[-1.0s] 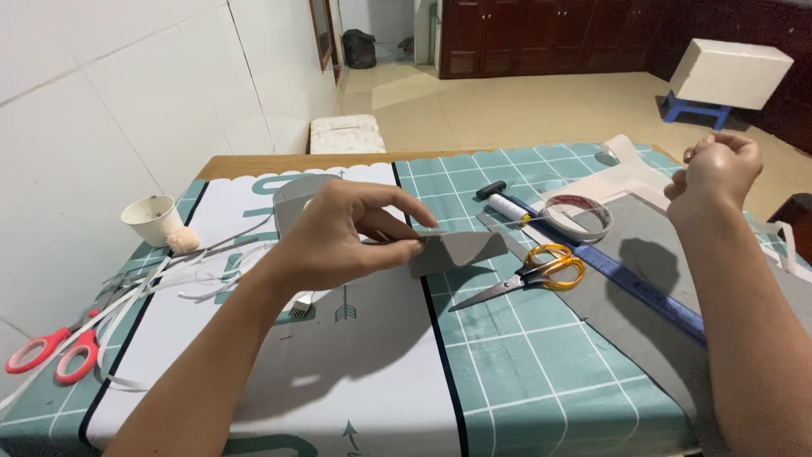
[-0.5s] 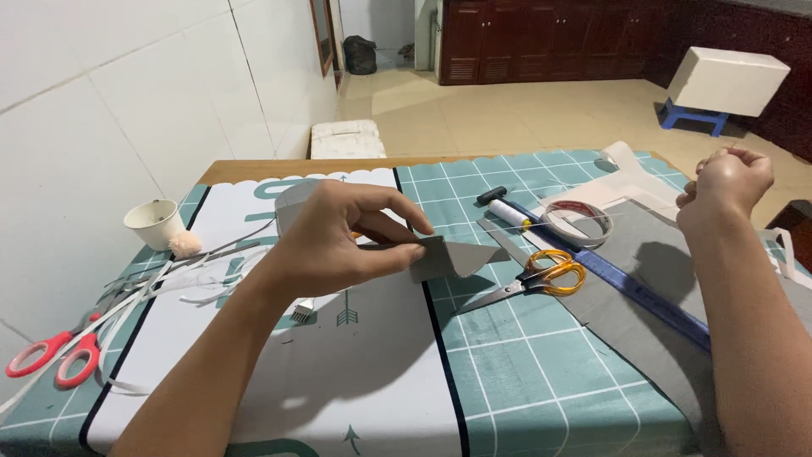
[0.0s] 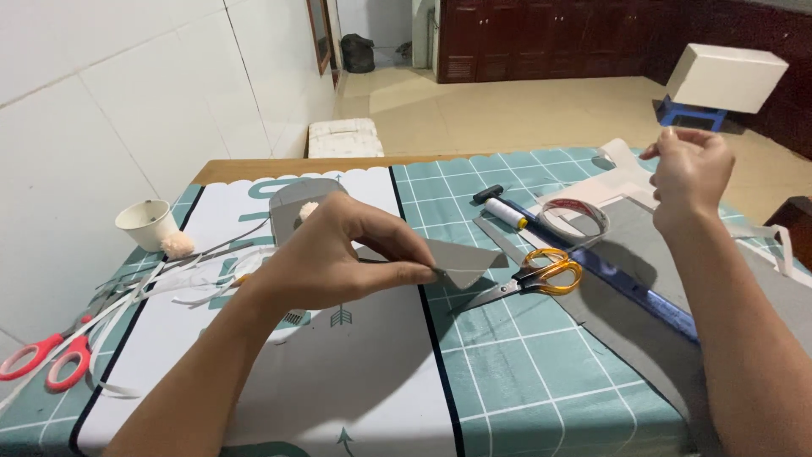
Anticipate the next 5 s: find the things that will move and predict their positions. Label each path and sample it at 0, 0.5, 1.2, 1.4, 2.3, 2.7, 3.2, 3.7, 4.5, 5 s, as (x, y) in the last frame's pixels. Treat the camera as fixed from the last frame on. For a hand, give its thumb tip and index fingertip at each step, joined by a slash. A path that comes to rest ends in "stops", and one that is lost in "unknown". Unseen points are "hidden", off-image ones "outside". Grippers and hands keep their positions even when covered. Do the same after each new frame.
small gray fabric piece: (444, 260) (444, 254) (434, 249) (436, 254) (443, 249) (427, 211) (431, 214) (430, 216) (429, 216) (453, 224)
sewing needle with white thread: (657, 150) (592, 174) (455, 224) (453, 234) (452, 235) (451, 229) (451, 235) (451, 235) (454, 234) (480, 232)
left hand: (434, 278)/(434, 274) (424, 272)/(451, 211) (440, 240)/(420, 171) (443, 242)/(412, 173) (442, 241)/(411, 184) (426, 233)/(434, 251) (451, 244)/(421, 281) (449, 260)/(431, 283) (449, 288)/(429, 306) (427, 311)/(416, 326)
right hand: (669, 129)/(669, 133) (706, 117)/(697, 128) (469, 227)/(472, 246) (460, 236)/(471, 260) (462, 235)/(471, 260) (457, 236)/(470, 274) (461, 238)/(471, 269) (458, 243)/(467, 271) (460, 246)/(462, 268) (479, 249)/(456, 246)

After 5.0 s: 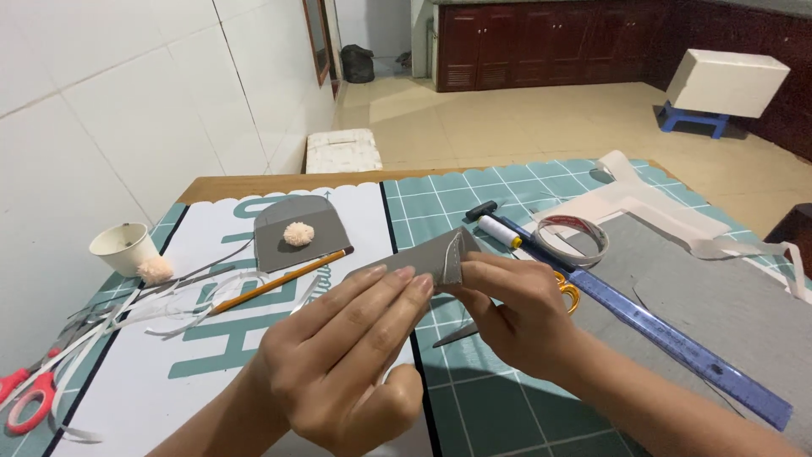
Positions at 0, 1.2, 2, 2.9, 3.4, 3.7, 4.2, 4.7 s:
small gray fabric piece: (425, 259) (412, 239) (468, 234) (465, 236) (466, 239) (463, 239) (443, 250) (455, 248)
left hand: (388, 365)/(378, 379) (437, 259)/(403, 262) (435, 271)/(440, 265) (441, 275)/(441, 267) (444, 279)/(444, 270) (427, 278)/(425, 265) (407, 305)/(426, 280) (411, 322)/(434, 288)
right hand: (457, 283)/(433, 279) (453, 266)/(450, 280) (457, 271)/(465, 307) (458, 274)/(469, 307) (462, 272)/(477, 305) (453, 273)/(467, 309) (461, 272)/(452, 276) (461, 273)/(449, 280)

